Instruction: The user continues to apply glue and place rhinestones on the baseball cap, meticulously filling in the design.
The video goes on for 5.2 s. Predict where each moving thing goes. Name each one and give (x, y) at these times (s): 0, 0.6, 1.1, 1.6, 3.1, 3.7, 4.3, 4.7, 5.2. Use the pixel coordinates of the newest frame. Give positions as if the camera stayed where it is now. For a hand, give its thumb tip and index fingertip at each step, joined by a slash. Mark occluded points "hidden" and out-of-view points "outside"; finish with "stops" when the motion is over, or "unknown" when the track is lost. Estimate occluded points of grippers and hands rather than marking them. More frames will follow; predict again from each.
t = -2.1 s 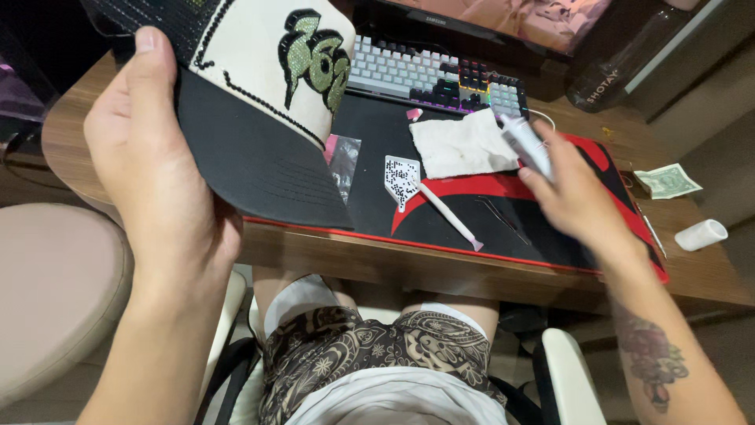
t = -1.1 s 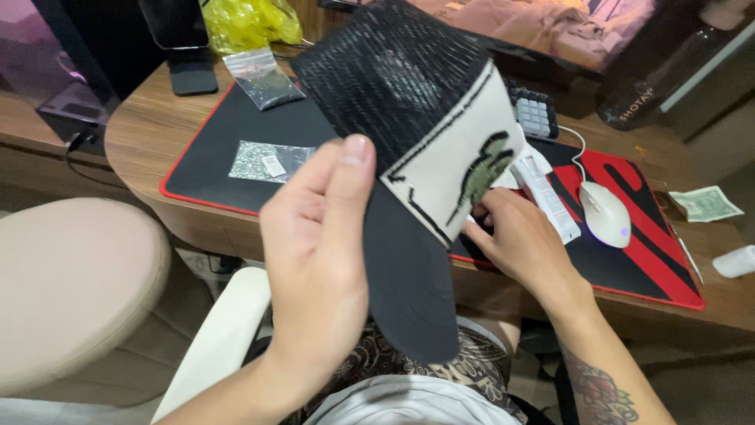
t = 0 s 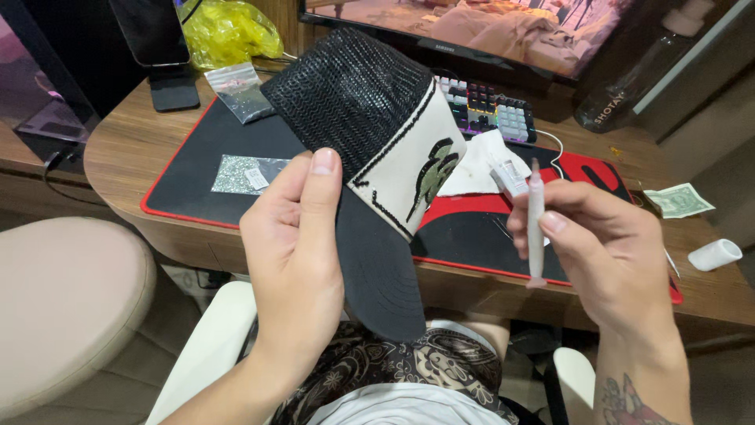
black and white baseball cap: (375, 175) (396, 192) (434, 222) (460, 243) stops
white rhinestone picker pen with pink end: (536, 224) (584, 308) (653, 311) (616, 336) (607, 340) (606, 340) (605, 339) (606, 341) (622, 288)
left hand: (324, 159)/(312, 226) (353, 171)/(340, 234) (394, 204)/(372, 264) (426, 231)/(401, 288) (433, 239)/(409, 294) stops
right hand: (544, 219)/(524, 203) (597, 298)/(581, 278) (636, 344)/(636, 274) (573, 325)/(557, 286) (534, 311)/(521, 288) (529, 309)/(517, 288) (530, 310)/(519, 288) (532, 311)/(518, 289) (593, 289)/(568, 275)

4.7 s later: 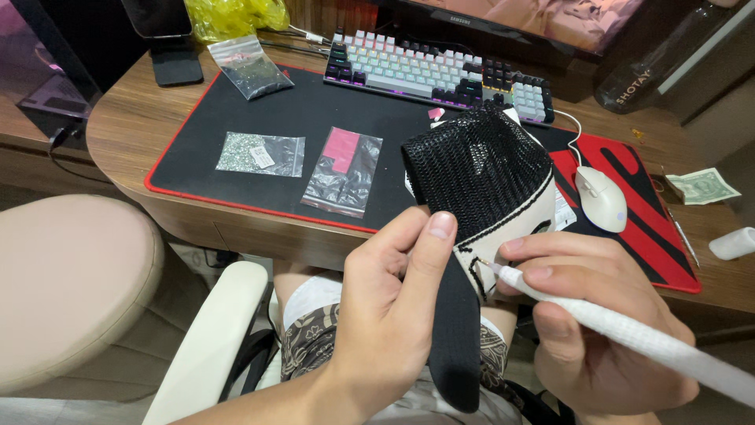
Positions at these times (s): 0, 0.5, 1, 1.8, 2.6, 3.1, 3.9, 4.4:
white rhinestone picker pen with pink end: (625, 333) (646, 279) (626, 311) (626, 303) (624, 295) (625, 290) (625, 283) (625, 299)
right hand: (550, 302)/(535, 277) (619, 279)/(590, 263) (559, 289)/(542, 266) (561, 288)/(540, 265) (560, 279)/(539, 259) (560, 277)/(543, 259) (558, 272)/(537, 254) (555, 286)/(534, 261)

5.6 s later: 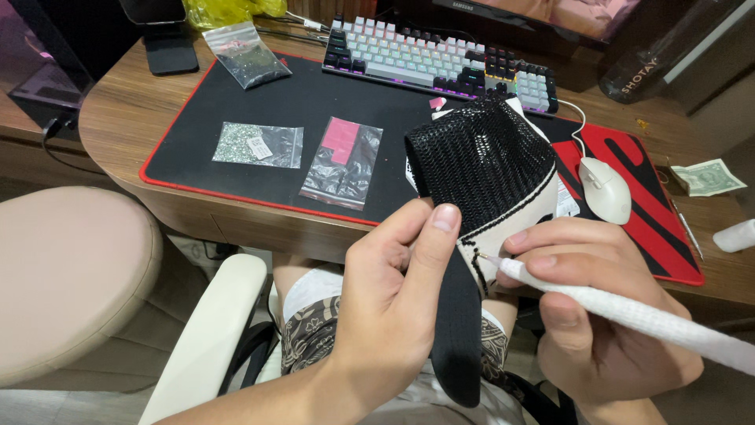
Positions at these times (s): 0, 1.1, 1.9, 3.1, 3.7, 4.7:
black and white baseball cap: (480, 222) (481, 222) (479, 221) (477, 220) (477, 220) (456, 192)
white rhinestone picker pen with pink end: (625, 312) (626, 305) (627, 297) (623, 298) (625, 298) (695, 193)
left hand: (449, 214)/(417, 272) (449, 212)/(415, 272) (450, 212)/(416, 271) (447, 211)/(416, 268) (447, 210)/(418, 270) (415, 187)/(400, 229)
right hand: (560, 290)/(535, 264) (560, 282)/(537, 257) (568, 280)/(547, 254) (555, 277)/(531, 254) (552, 277)/(531, 253) (683, 189)/(645, 170)

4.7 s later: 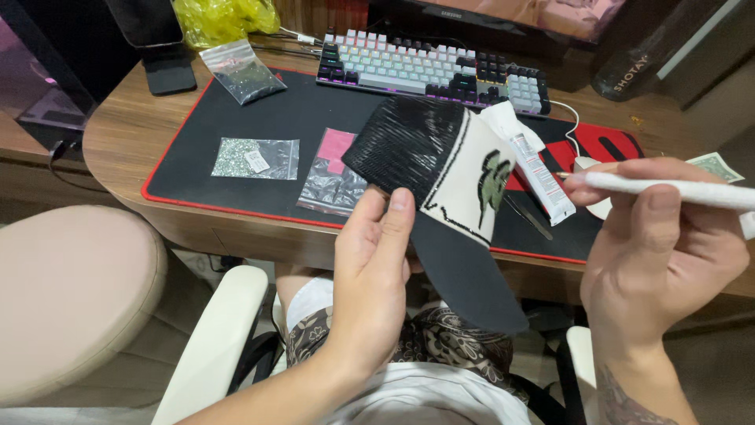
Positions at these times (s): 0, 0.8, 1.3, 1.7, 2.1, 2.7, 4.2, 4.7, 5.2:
black and white baseball cap: (442, 198) (445, 188) (463, 219) (460, 218) (462, 218) (462, 218) (459, 217) (422, 191) (262, 105)
white rhinestone picker pen with pink end: (672, 190) (696, 198) (611, 257) (601, 259) (625, 245) (634, 243) (640, 254) (698, 209) (557, 168)
left hand: (403, 195)/(390, 236) (392, 192)/(382, 233) (418, 198)/(404, 237) (420, 196)/(400, 240) (418, 197)/(403, 241) (418, 198)/(403, 242) (417, 197)/(402, 239) (369, 163)/(380, 178) (184, 83)/(225, 70)
right hand: (660, 186)/(626, 170) (611, 181)/(602, 168) (510, 235)/(505, 223) (507, 236)/(502, 225) (529, 220)/(522, 208) (533, 220)/(527, 210) (527, 234)/(514, 229) (604, 195)/(597, 183) (497, 169)/(499, 159)

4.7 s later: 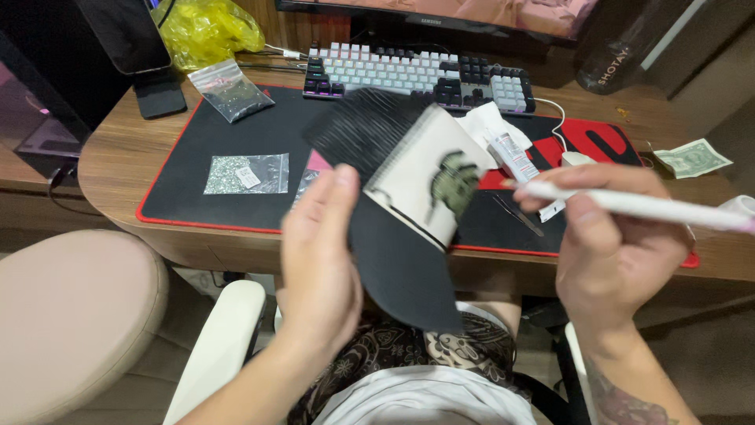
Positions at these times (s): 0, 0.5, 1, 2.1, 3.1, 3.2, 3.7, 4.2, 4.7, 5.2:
black and white baseball cap: (401, 198) (246, 124) (228, 118) (241, 134) (314, 159) (317, 157) (363, 193) (397, 212) (422, 235) (427, 243)
B-7000 glue tube: (519, 166) (519, 166) (519, 166) (519, 166) (519, 166) (490, 144) (507, 131) (632, 184) (576, 247) (557, 307)
white rhinestone picker pen with pink end: (637, 205) (530, 169) (492, 172) (447, 133) (445, 203) stops
left hand: (348, 175)/(360, 189) (167, 110)/(206, 95) (152, 126)/(168, 106) (153, 109)/(201, 105) (250, 136)/(288, 145) (249, 135)/(291, 140) (301, 165)/(342, 171) (339, 183)/(349, 240) (368, 220)/(371, 278) (383, 234)/(370, 297)
right hand: (574, 192)/(568, 181) (481, 170)/(483, 161) (456, 185)/(455, 187) (417, 157)/(418, 160) (469, 193)/(455, 179) (482, 190)/(471, 168) (521, 151)/(539, 117) (605, 198)/(653, 110) (528, 270)/(541, 191) (491, 305)/(507, 251)

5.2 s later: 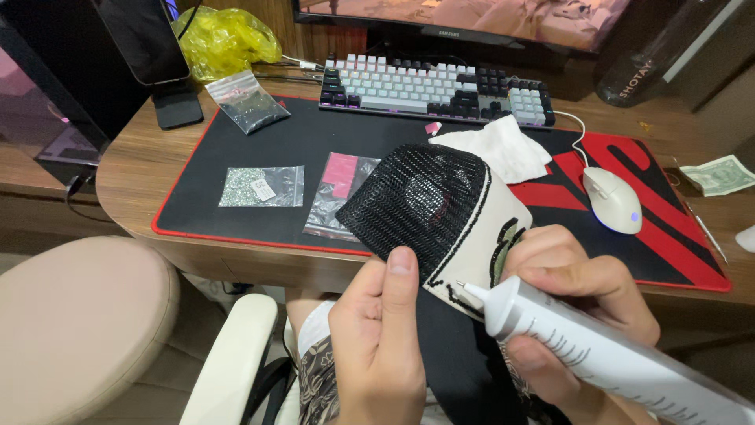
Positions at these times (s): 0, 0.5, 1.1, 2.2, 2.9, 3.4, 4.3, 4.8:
black and white baseball cap: (448, 266) (448, 270) (371, 192) (313, 147) stops
B-7000 glue tube: (608, 358) (613, 362) (656, 285) (642, 162) (576, 150) (531, 163) (533, 143) (590, 144)
white tissue: (500, 150) (500, 150) (500, 150) (500, 150) (512, 147) (494, 148) (505, 148) (519, 145)
left hand: (402, 256)/(389, 322) (406, 261)/(395, 326) (302, 163)/(322, 201) (264, 113)/(259, 118) (464, 127)/(460, 112) (468, 136)/(466, 114) (484, 119)/(480, 112) (462, 108)/(473, 109)
right hand: (521, 341)/(537, 280) (519, 343)/(528, 285) (594, 274)/(596, 228) (589, 142)/(607, 115) (599, 159)/(610, 95) (516, 175)/(499, 145) (527, 161)/(515, 112) (558, 167)/(570, 94)

